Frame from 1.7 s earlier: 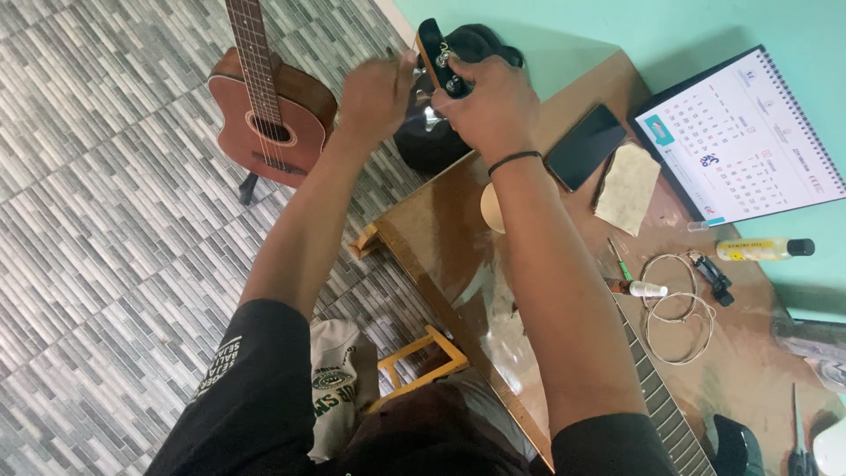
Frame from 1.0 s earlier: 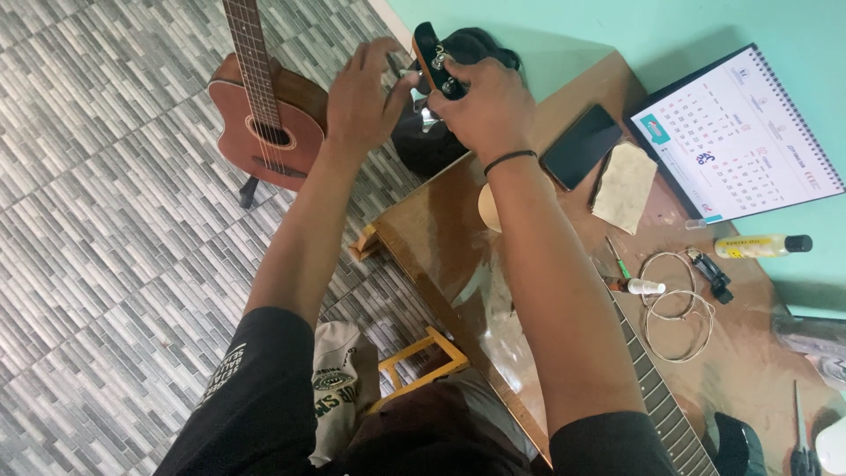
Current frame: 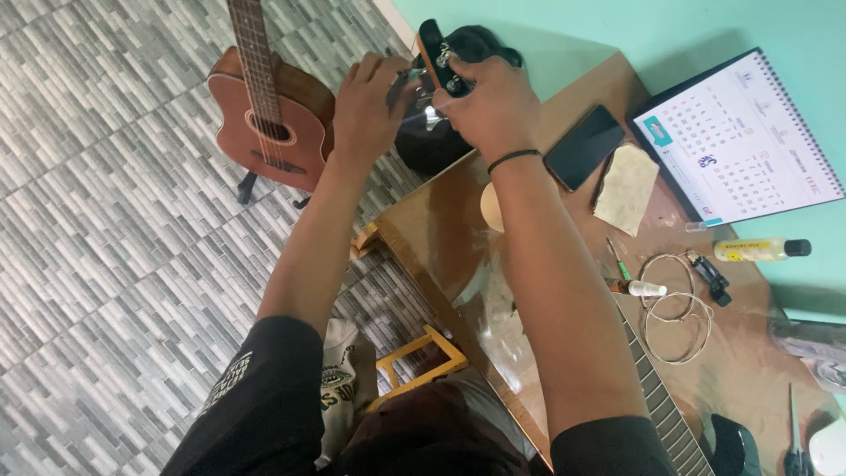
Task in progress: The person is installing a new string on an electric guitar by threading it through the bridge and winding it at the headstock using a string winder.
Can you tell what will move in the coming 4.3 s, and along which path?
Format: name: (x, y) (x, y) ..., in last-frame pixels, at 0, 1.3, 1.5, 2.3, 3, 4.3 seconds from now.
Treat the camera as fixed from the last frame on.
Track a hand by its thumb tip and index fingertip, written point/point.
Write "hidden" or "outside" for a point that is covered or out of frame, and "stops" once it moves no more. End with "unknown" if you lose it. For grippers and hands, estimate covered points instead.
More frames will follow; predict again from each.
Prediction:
left hand: (408, 79)/(407, 70) (403, 59)/(413, 75) (405, 77)/(402, 82) (408, 55)/(394, 96) (411, 80)/(409, 73) (409, 77)/(414, 67)

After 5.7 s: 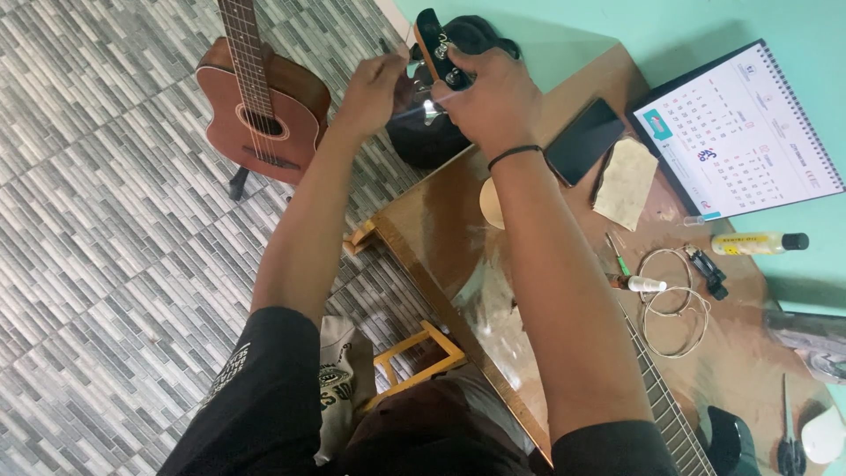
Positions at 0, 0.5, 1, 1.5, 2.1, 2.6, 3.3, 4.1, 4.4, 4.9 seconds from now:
left hand: (402, 54)/(399, 84) (402, 53)/(410, 75) (409, 55)/(408, 68) (403, 52)/(405, 68) (415, 64)/(411, 64) (416, 69)/(406, 73) (404, 49)/(420, 71) (410, 54)/(405, 77) (418, 65)/(415, 61) (419, 61)/(407, 73)

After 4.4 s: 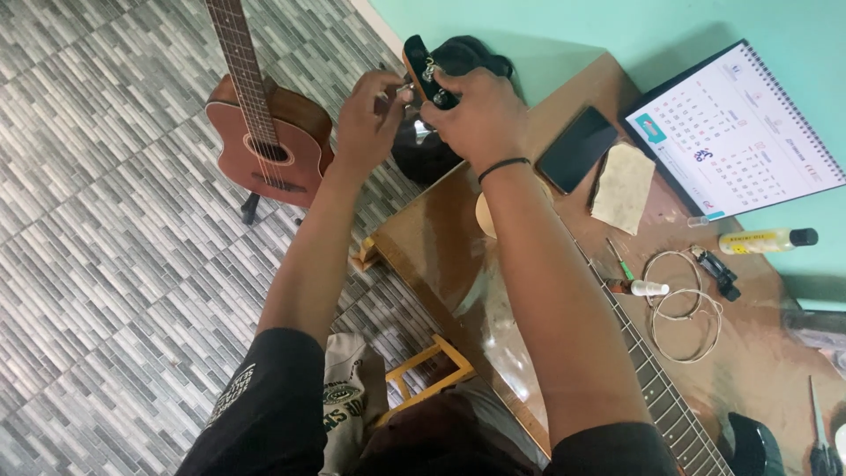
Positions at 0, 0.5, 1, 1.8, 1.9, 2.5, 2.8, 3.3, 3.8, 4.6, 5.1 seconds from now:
dark green electric bass guitar: (662, 398) (662, 399) (662, 398) (662, 398) (661, 396) (663, 397) (666, 401) (676, 407) (673, 404) (668, 394) (671, 406)
left hand: (405, 91)/(403, 87) (405, 87)/(396, 98) (400, 83)/(390, 104) (403, 96)/(397, 77) (399, 85)/(395, 94) (421, 69)/(424, 64) (431, 66)/(430, 70) (433, 65)/(433, 65) (432, 66)/(431, 66) (432, 65)/(431, 70) (464, 110)/(465, 105)
right hand: (425, 102)/(437, 76) (426, 100)/(437, 77) (425, 102)/(436, 77) (426, 103)/(438, 77) (426, 103)/(437, 76) (424, 100)/(442, 76) (420, 100)/(437, 76) (506, 153)/(514, 135) (517, 158)/(519, 161) (480, 157)/(506, 125) (498, 183)/(508, 155)

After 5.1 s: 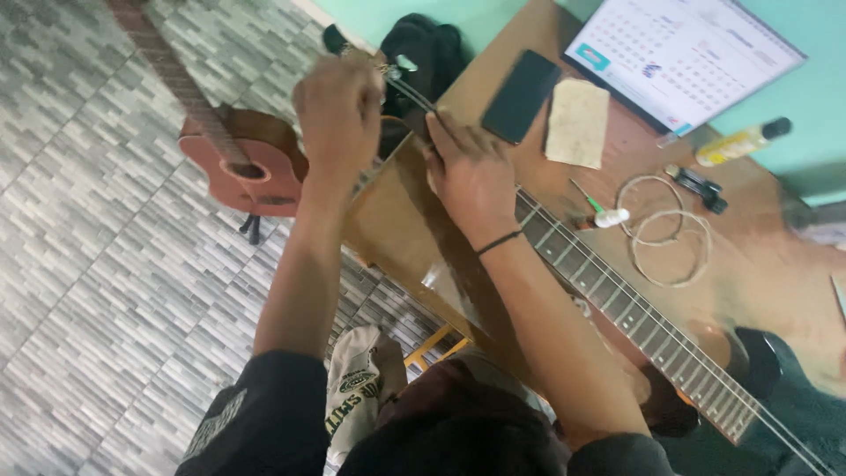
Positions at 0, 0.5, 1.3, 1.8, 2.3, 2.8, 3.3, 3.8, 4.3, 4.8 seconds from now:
dark green electric bass guitar: (644, 331) (656, 341) (656, 341) (656, 341) (656, 341) (656, 341) (656, 341) (656, 341) (628, 309) (625, 308)
left hand: (377, 88)/(380, 83) (583, 291)/(589, 262) outside/(818, 475) outside outside outside (729, 465)/(751, 412) (520, 268)/(520, 229) (323, 98)/(314, 73) (319, 70)/(329, 94)
right hand: (431, 150)/(432, 120) (599, 318)/(616, 292) outside outside outside outside outside (568, 313)/(586, 271) (413, 143)/(418, 111) (398, 134)/(409, 95)

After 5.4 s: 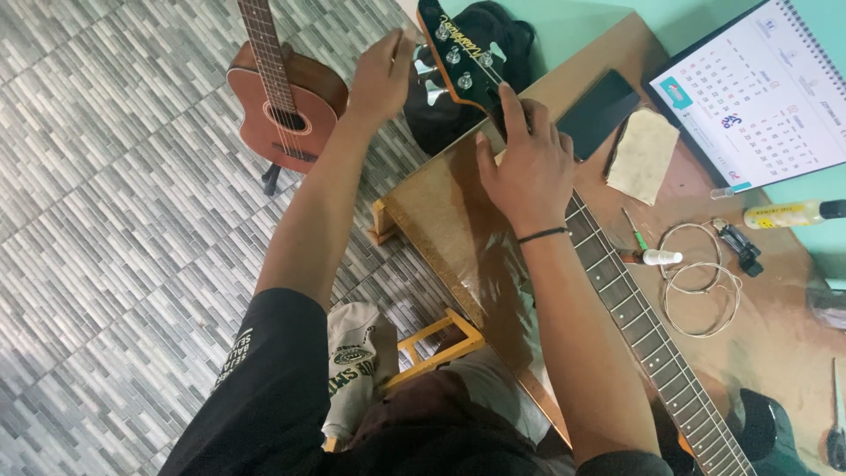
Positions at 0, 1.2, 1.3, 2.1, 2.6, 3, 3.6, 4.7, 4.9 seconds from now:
dark green electric bass guitar: (657, 357) (662, 367) (663, 368) (659, 374) stops
coiled metal guitar string: (702, 299) (702, 299) (702, 299) (702, 299) (699, 296) (715, 308) (794, 382) outside outside
left hand: (410, 45)/(413, 64) (410, 32)/(412, 65) (409, 31)/(407, 40) (675, 373)/(679, 338) (691, 397)/(699, 368) (684, 396)/(697, 372) (687, 402)/(697, 374) outside outside
right hand: (483, 133)/(505, 88) (482, 136)/(506, 87) (487, 137)/(509, 90) (695, 347)/(699, 332) (660, 315)/(664, 310) (689, 324)/(689, 314) outside/(829, 420) outside outside

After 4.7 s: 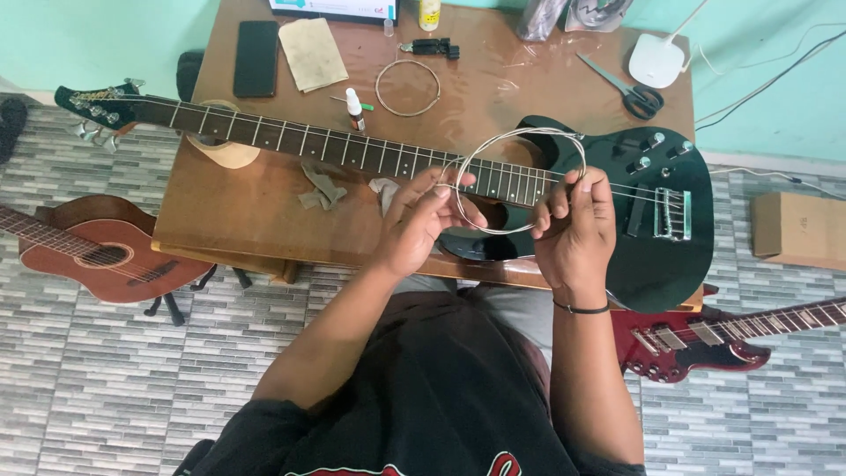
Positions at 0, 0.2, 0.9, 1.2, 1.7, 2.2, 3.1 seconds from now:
coiled metal guitar string: (518, 181) (536, 190) (531, 212) (537, 215) (535, 215) (525, 220) (504, 205)
left hand: (448, 189)/(472, 178) (463, 208)/(484, 204) (472, 221)/(483, 228) (452, 215)/(484, 228) (479, 237)/(491, 244) (464, 227)/(497, 217) (461, 188)/(486, 174)
right hand: (588, 180)/(571, 179) (600, 185)/(584, 183) (587, 187)/(570, 187) (611, 181)/(591, 184) (600, 188)/(580, 192) (593, 194)/(579, 197) (566, 200)/(545, 198)

